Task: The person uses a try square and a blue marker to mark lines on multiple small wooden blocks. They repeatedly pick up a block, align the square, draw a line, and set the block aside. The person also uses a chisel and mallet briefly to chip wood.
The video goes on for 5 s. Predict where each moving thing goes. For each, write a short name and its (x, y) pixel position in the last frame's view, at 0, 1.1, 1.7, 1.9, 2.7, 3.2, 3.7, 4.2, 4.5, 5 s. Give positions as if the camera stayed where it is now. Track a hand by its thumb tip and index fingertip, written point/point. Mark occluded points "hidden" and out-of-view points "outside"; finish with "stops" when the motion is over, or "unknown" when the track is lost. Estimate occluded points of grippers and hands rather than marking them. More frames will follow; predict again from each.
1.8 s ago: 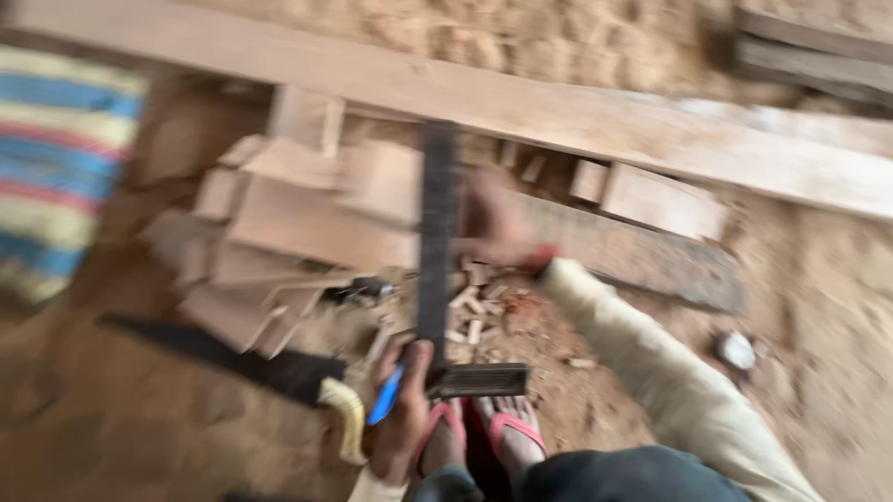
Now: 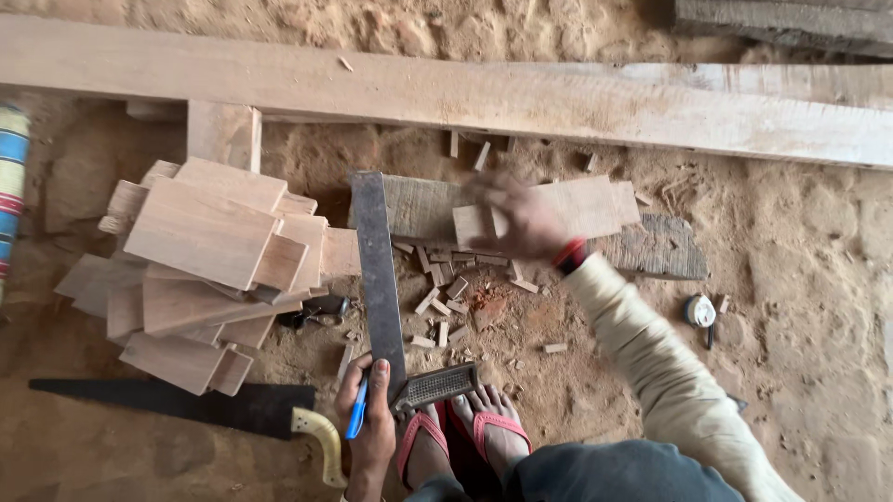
metal try square: (380, 296) (435, 280) (433, 280) (433, 278) (431, 278) (422, 276) (418, 284) (438, 282) stops
blue marker pen: (357, 409) (403, 342) (399, 301) (405, 250) (404, 324) (380, 342) (379, 361) (401, 347) (407, 342) (409, 347)
wooden block with tenons: (550, 216) (504, 233) (504, 234) (504, 234) (504, 234) (513, 232) (520, 235) (525, 231) (521, 232) (520, 237)
left hand: (381, 363)/(386, 360) (432, 321)/(436, 320) (406, 281)/(409, 272) (415, 231)/(411, 225) (416, 304)/(412, 297) (411, 319)/(415, 318) (409, 332)/(412, 334) (434, 325)/(436, 324) (440, 321)/(443, 324) (444, 329)/(446, 332)
right hand: (472, 248)/(465, 204) (437, 266)/(431, 213) (436, 269)/(434, 214) (435, 268)/(432, 213) (433, 266)/(432, 212) (458, 263)/(448, 207) (531, 261)/(525, 197) (486, 268)/(487, 200) (472, 268)/(469, 199) (441, 275)/(443, 222)

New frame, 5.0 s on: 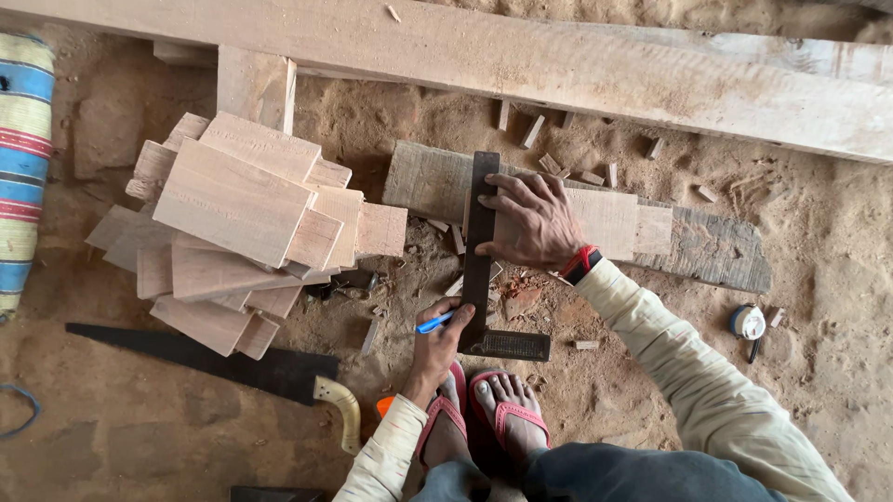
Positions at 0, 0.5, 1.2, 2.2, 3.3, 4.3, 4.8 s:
metal try square: (477, 265) (476, 266) (474, 268) (474, 264) (72, 419) (172, 378) (183, 382)
blue marker pen: (435, 322) (444, 278) (457, 254) (437, 317) outside (175, 477) (128, 457)
left hand: (473, 309)/(474, 311) (453, 275)/(450, 257) (464, 239)/(460, 226) (450, 284)/(449, 275) (171, 431)/(146, 440) (233, 395)/(191, 400) (335, 379)/(295, 372)
right hand: (477, 255)/(484, 198) (474, 257)/(484, 202) (473, 255)/(480, 202) (471, 251)/(483, 198) (482, 243)/(483, 178) (491, 256)/(493, 170) (500, 246)/(496, 172)

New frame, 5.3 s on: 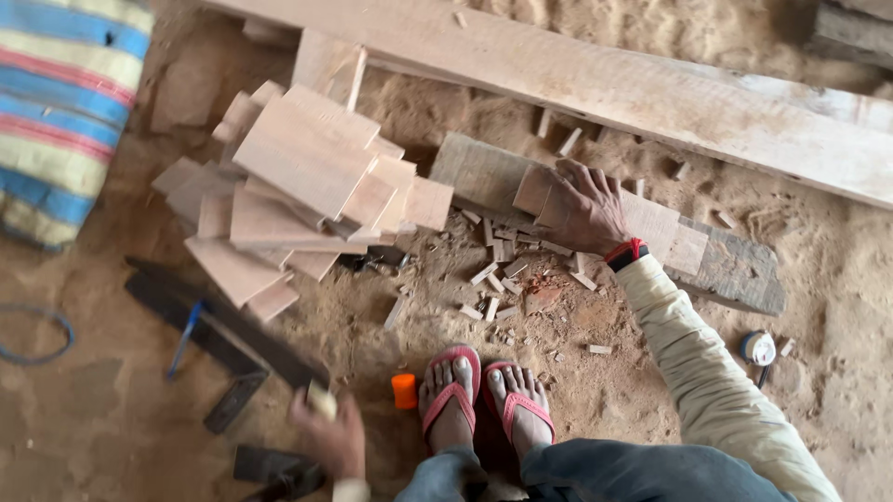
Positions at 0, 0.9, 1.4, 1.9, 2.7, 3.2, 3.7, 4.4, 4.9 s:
wooden block with tenons: (611, 220) (760, 316) (723, 323) (705, 309) (720, 296) (725, 304) (711, 304) (719, 305) (728, 304)
hand saw: (251, 335) (591, 286) (641, 317) (629, 291) (661, 266) (743, 240) (758, 234) (730, 215) (740, 206)
left hand: (345, 394)/(296, 392) (496, 372)/(502, 337) (501, 397)/(508, 356) (526, 369)/(529, 331) (550, 343)/(554, 312) (580, 315)/(598, 284) (620, 293)/(638, 261) (625, 282)/(615, 264) (635, 273)/(632, 255)
right hand: (532, 239)/(547, 166) (672, 300)/(727, 233) (635, 291)/(702, 234) (632, 250)/(676, 217) (745, 203)/(723, 224) (715, 221)/(711, 219) (700, 220)/(699, 213) (684, 211)/(689, 216) (633, 269)/(692, 215)

